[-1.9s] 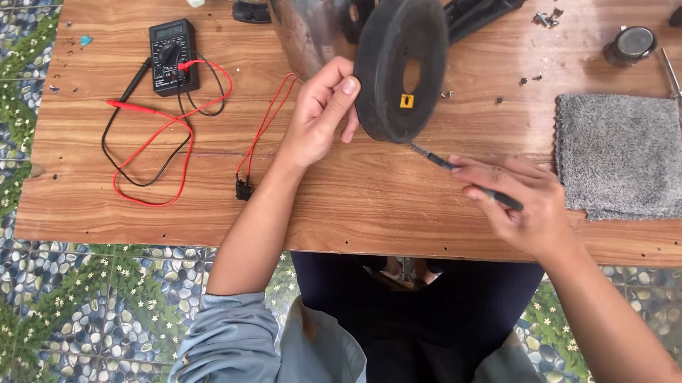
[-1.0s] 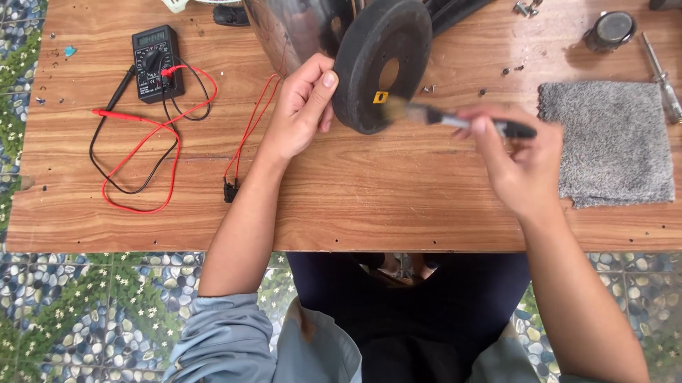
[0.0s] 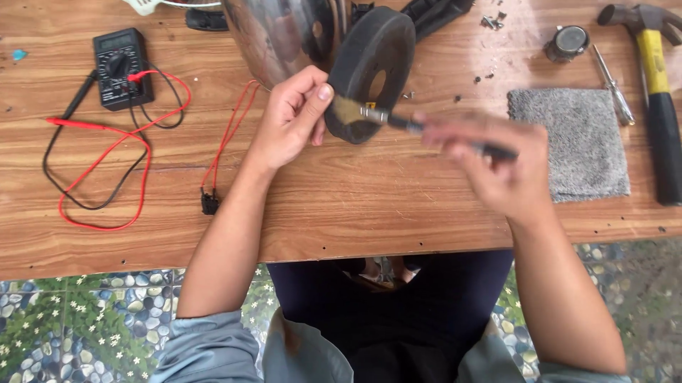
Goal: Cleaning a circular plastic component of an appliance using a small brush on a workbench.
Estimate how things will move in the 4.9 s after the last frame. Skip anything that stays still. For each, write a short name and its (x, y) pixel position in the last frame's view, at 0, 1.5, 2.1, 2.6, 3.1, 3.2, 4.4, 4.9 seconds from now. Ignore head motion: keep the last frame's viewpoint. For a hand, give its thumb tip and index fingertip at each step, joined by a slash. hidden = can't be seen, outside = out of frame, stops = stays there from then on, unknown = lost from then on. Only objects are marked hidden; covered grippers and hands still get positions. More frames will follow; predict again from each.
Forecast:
black round plastic kettle base: (370, 76) (356, 78) (360, 75) stops
small paintbrush with black and grey handle: (426, 130) (443, 107) (451, 80) (434, 107) (451, 75) (439, 106) (446, 107) (451, 99)
left hand: (331, 89)/(331, 105) (320, 87)/(316, 104) (323, 88)/(321, 104) (320, 84)/(320, 101) stops
right hand: (451, 146)/(429, 139) (453, 105)/(444, 102) (459, 93)/(454, 83) (451, 117)/(436, 112) (474, 86)/(459, 78) (456, 108)/(441, 107) (469, 103)/(446, 109) (464, 100)/(450, 95)

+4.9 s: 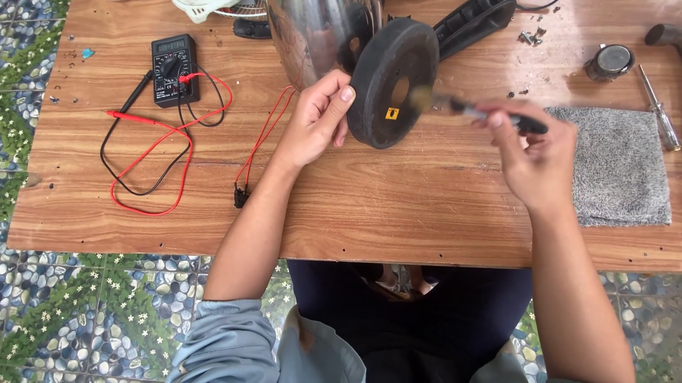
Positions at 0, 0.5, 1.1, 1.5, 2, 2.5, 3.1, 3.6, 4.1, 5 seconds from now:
black round plastic kettle base: (393, 83) (392, 83) (389, 83) (389, 82) (389, 82) (378, 71) stops
small paintbrush with black and grey handle: (480, 112) (482, 95) (465, 110) (468, 101) (469, 108) (465, 77) (462, 90) (459, 94) (451, 106) (473, 65)
left hand: (352, 90)/(350, 106) (351, 90)/(349, 106) (350, 90)/(350, 106) (351, 90)/(351, 107) (350, 89)/(349, 106) (335, 80)/(348, 92) (338, 78)/(334, 97) (340, 80)/(336, 96) stops
right hand: (493, 113)/(479, 108) (490, 98)/(481, 91) (470, 114)/(463, 114) (475, 114)/(468, 109) (472, 104)/(466, 105) (476, 69)/(460, 74) (472, 92)/(465, 89) (462, 91)/(458, 93) (462, 99)/(452, 101) (496, 72)/(484, 68)

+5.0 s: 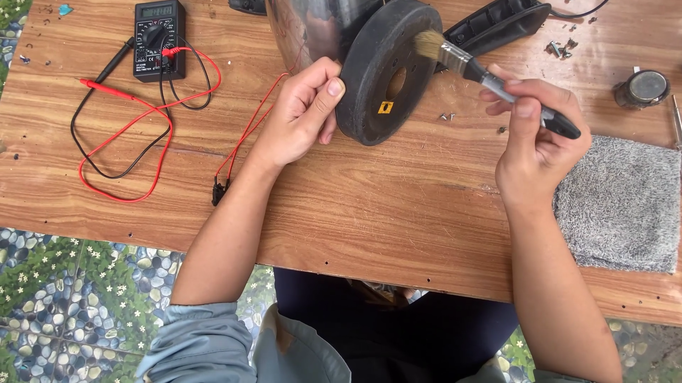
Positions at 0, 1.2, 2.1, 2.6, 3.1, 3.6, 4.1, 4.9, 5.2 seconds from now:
small paintbrush with black and grey handle: (497, 85) (475, 105) (482, 107) (472, 119) (482, 109) (477, 117) (484, 115) (506, 85) (483, 117)
right hand: (524, 99)/(509, 89) (507, 121)/(487, 111) (515, 116)/(495, 108) (501, 115)/(479, 117) (508, 103)/(488, 107) (507, 104)/(484, 112) (521, 100)/(494, 110) (533, 98)/(519, 88) (508, 103)/(487, 111)

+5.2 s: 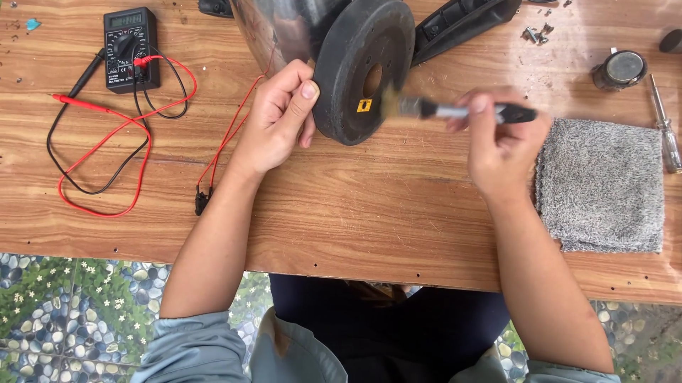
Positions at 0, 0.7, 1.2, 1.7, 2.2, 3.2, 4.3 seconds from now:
small paintbrush with black and grey handle: (458, 110) (448, 99) (451, 95) (440, 121) (462, 80) (445, 99) (463, 95)
left hand: (315, 86)/(308, 103) (314, 86)/(307, 103) (308, 84)/(322, 99) (308, 83)/(322, 99) (314, 86)/(310, 105) stops
right hand: (482, 94)/(462, 103) (484, 114)/(460, 98) (500, 97)/(467, 90) (476, 100)/(452, 111) (500, 96)/(480, 81) (471, 114)/(460, 100) (484, 94)/(471, 90)

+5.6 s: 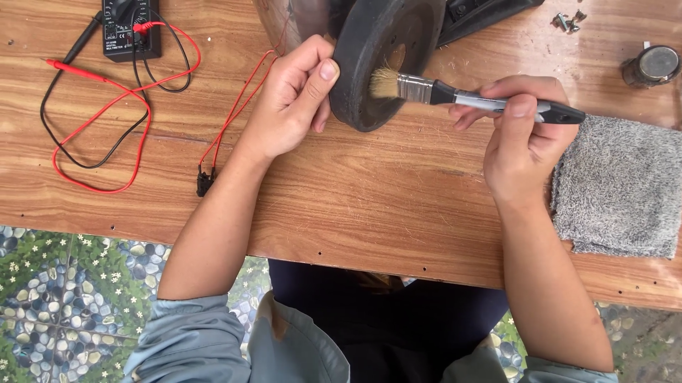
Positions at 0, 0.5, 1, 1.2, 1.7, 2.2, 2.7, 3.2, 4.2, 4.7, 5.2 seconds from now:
small paintbrush with black and grey handle: (476, 100) (475, 101) (482, 96) (481, 97) (497, 94) (480, 98) (480, 98) (486, 96) (476, 97) (474, 100) (481, 103)
right hand: (521, 99)/(495, 93) (510, 85)/(485, 95) (516, 75)/(490, 88) (520, 78)/(491, 92) (545, 76)/(512, 90) (517, 79)/(492, 91) (513, 82)/(488, 91) (527, 77)/(502, 92) (510, 81)/(489, 92) (504, 86)/(483, 93) (515, 82)/(490, 95)

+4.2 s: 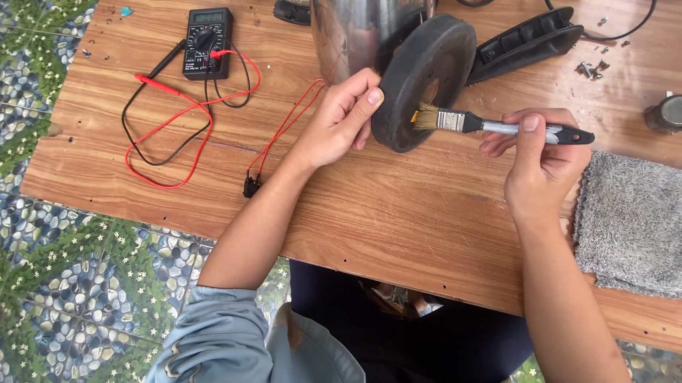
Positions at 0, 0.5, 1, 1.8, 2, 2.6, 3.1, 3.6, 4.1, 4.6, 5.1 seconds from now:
small paintbrush with black and grey handle: (502, 127) (500, 129) (506, 132) (508, 123) (521, 127) (496, 138) (510, 131) (524, 118) (512, 125) (541, 96) (506, 129)
right hand: (533, 115)/(514, 123) (528, 118)/(509, 124) (538, 116)/(515, 126) (551, 116)/(524, 118) (562, 113)/(536, 122) (521, 116)/(500, 128) (543, 110)/(521, 124) (552, 102)/(530, 108) (551, 116)/(526, 121) (583, 108)/(560, 99) (538, 109)/(512, 121)

